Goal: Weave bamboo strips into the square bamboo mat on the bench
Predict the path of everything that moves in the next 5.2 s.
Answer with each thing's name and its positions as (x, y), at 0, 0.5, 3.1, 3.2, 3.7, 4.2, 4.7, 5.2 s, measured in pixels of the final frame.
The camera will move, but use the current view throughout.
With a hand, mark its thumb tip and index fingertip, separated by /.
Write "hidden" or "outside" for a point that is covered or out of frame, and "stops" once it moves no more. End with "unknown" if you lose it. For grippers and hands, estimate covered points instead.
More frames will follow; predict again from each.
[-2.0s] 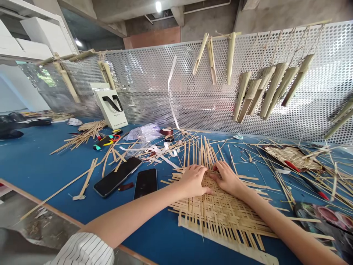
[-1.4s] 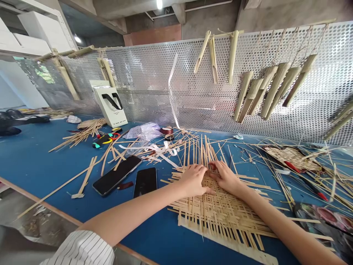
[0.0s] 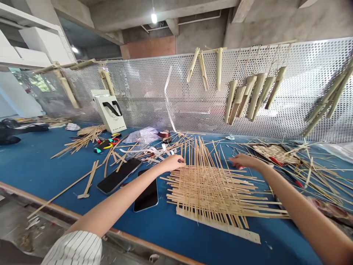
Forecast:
woven bamboo mat: (208, 190) (208, 184) (210, 183) (211, 183) (209, 189) stops
left hand: (188, 165)/(185, 164) (183, 154)/(182, 153) (183, 156)/(182, 161) (182, 158)/(178, 162) (186, 158)/(186, 150) (203, 190)/(203, 170) (202, 189)/(202, 169) unknown
right hand: (226, 159)/(233, 165) (234, 163)/(231, 162) (247, 163)/(242, 159) (246, 164)/(242, 159) (235, 158)/(232, 153) (208, 165)/(208, 158) stops

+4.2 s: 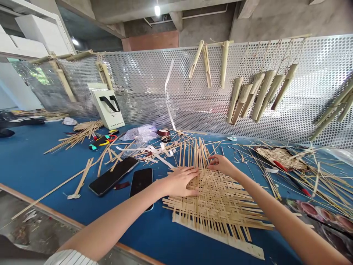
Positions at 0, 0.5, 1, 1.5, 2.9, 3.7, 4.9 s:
right hand: (208, 167)/(209, 160) (209, 165)/(207, 162) (210, 167)/(208, 162) (210, 166)/(210, 158) (217, 178)/(209, 164) (228, 177)/(226, 170) (233, 164)/(236, 169)

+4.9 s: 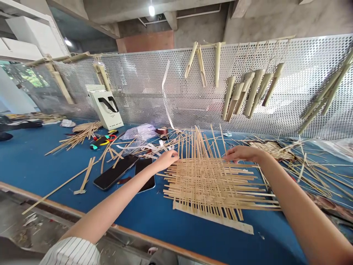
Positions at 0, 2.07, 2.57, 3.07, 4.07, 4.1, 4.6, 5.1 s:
woven bamboo mat: (205, 181) (206, 179) (203, 177) (201, 176) (199, 179) (199, 179) (199, 180) (201, 182)
red and black marker pen: (279, 166) (279, 166) (279, 166) (279, 166) (267, 163) (265, 162) (248, 165) (324, 142)
right hand: (226, 156)/(229, 160) (165, 198)/(167, 169) (180, 226)/(173, 199) (219, 221)/(209, 199) (264, 163)/(266, 163) (262, 162)/(264, 163) (253, 168)/(255, 169) (319, 151)/(316, 148)

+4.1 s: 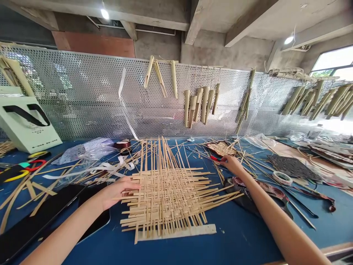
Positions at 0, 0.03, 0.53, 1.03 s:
red and black marker pen: (222, 162) (220, 161) (209, 167) (248, 141)
right hand: (220, 162)/(221, 162) (218, 162)/(220, 163) (212, 169)/(214, 169) (247, 148)/(245, 146)

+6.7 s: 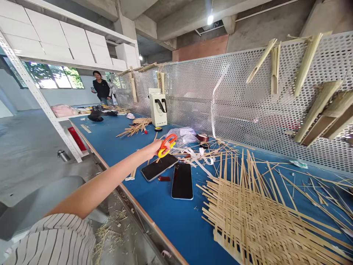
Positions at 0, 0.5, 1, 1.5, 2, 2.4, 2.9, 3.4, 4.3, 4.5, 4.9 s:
red and black marker pen: hidden hidden hidden (304, 221) (304, 221) (304, 221) (304, 221) (304, 221) (310, 195) (336, 200) (286, 200)
scissors with red and yellow handles: (167, 146) (169, 147) (188, 155) (224, 167) (239, 154) (225, 166) (220, 176) (200, 165) (191, 155) stops
left hand: (168, 148)/(166, 151) (171, 149)/(168, 152) (192, 159)/(192, 162) (219, 177)/(214, 180) (209, 190)/(210, 184) (198, 203)/(201, 194) (210, 180)/(209, 182) (191, 171)/(195, 174) (190, 156)/(189, 153) (221, 175)/(217, 173) (234, 214)/(233, 186)

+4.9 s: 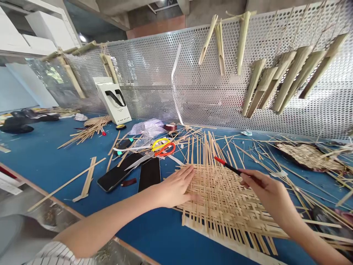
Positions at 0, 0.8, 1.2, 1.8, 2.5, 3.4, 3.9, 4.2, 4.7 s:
red and black marker pen: (234, 170) (241, 164) (224, 170) (224, 170) (228, 168) (239, 155) (301, 171) (289, 182) (273, 188)
left hand: (198, 196)/(197, 170) (207, 181)/(201, 163) (211, 180)/(205, 164) (211, 180)/(205, 166) (208, 178)/(207, 163) (210, 180)/(208, 167) (224, 207)/(230, 183) (225, 210)/(230, 183) (245, 191)/(242, 173)
right hand: (243, 175)/(240, 173) (234, 162)/(234, 165) (213, 169)/(210, 165) (212, 170)/(210, 166) (224, 166)/(221, 163) (236, 153)/(231, 152) (288, 168)/(292, 173) (266, 182)/(261, 176) (260, 184)/(249, 180)

